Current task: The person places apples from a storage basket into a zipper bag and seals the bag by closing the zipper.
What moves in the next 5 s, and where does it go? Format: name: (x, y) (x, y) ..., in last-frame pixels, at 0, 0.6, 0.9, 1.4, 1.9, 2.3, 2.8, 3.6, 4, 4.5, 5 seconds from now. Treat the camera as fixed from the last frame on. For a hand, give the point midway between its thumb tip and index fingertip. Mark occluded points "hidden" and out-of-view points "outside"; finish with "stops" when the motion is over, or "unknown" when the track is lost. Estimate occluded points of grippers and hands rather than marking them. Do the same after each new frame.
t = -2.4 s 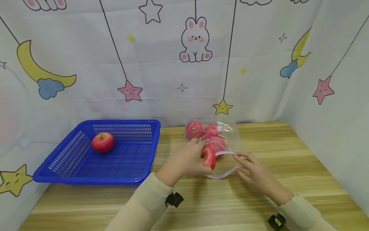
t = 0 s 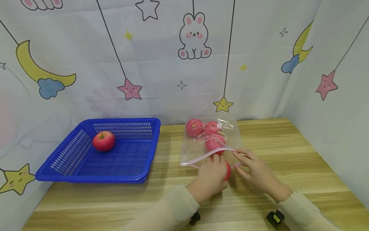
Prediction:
red apple: (225, 170) (225, 164) (226, 161) (226, 157) (227, 155) (228, 154) (229, 150) (229, 151) (229, 148) (229, 145) (226, 139)
left hand: (220, 168) (220, 162) (223, 159) (223, 157) (223, 154) (224, 152) (226, 153) (223, 153) (224, 154) (226, 152) (221, 144)

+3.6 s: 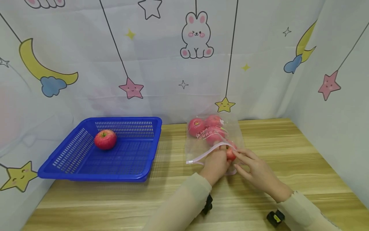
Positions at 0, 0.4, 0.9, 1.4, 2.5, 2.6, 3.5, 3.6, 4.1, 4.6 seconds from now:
red apple: (230, 151) (230, 147) (231, 144) (227, 139) (225, 136) stops
left hand: (224, 153) (226, 154) (227, 152) (222, 144) (228, 161) (227, 162) (228, 172) stops

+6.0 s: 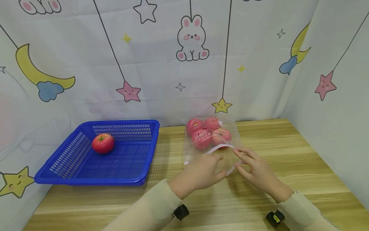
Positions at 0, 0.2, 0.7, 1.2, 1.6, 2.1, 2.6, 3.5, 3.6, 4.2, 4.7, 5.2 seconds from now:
left hand: (221, 164) (217, 162) (208, 159) (200, 155) (188, 148) (174, 142) (165, 135) (145, 122) (142, 122) (126, 121) (116, 128) (114, 134)

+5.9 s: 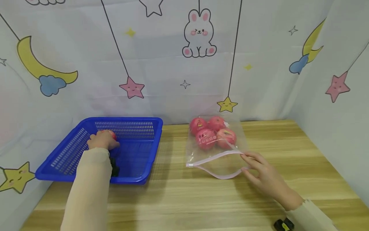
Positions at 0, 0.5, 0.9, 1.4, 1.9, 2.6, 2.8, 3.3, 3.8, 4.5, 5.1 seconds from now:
red apple: (107, 139) (111, 140) (116, 147) (122, 151) (130, 154) (139, 158) (139, 158) (138, 152) (137, 145) (144, 137) (158, 136)
left hand: (113, 140) (111, 142) (115, 144) (122, 148) (129, 150) (140, 154) (139, 154) (140, 146) (139, 141) (144, 133) (156, 132)

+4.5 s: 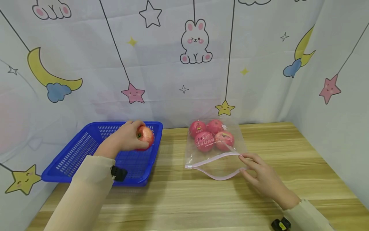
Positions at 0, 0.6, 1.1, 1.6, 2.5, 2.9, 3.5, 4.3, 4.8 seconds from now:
red apple: (144, 138) (156, 137) (164, 138) (172, 142) (190, 153) (198, 159) (213, 169) (228, 173) (226, 170)
left hand: (144, 135) (156, 134) (164, 137) (172, 142) (190, 152) (198, 158) (212, 167) (225, 170) (223, 169)

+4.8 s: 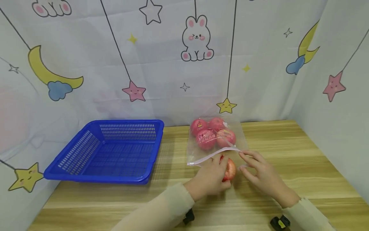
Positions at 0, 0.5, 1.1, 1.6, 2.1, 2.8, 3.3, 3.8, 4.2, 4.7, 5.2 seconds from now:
red apple: (228, 169) (225, 163) (217, 153) stops
left hand: (225, 167) (223, 161) (220, 154) (223, 159) (223, 171) (215, 181) (205, 172) (192, 168) (185, 166) (182, 166) (181, 167)
right hand: (236, 160) (236, 160) (236, 160) (235, 160) (235, 160) (236, 161) (235, 161) (229, 165) (220, 167) (208, 167) (198, 167)

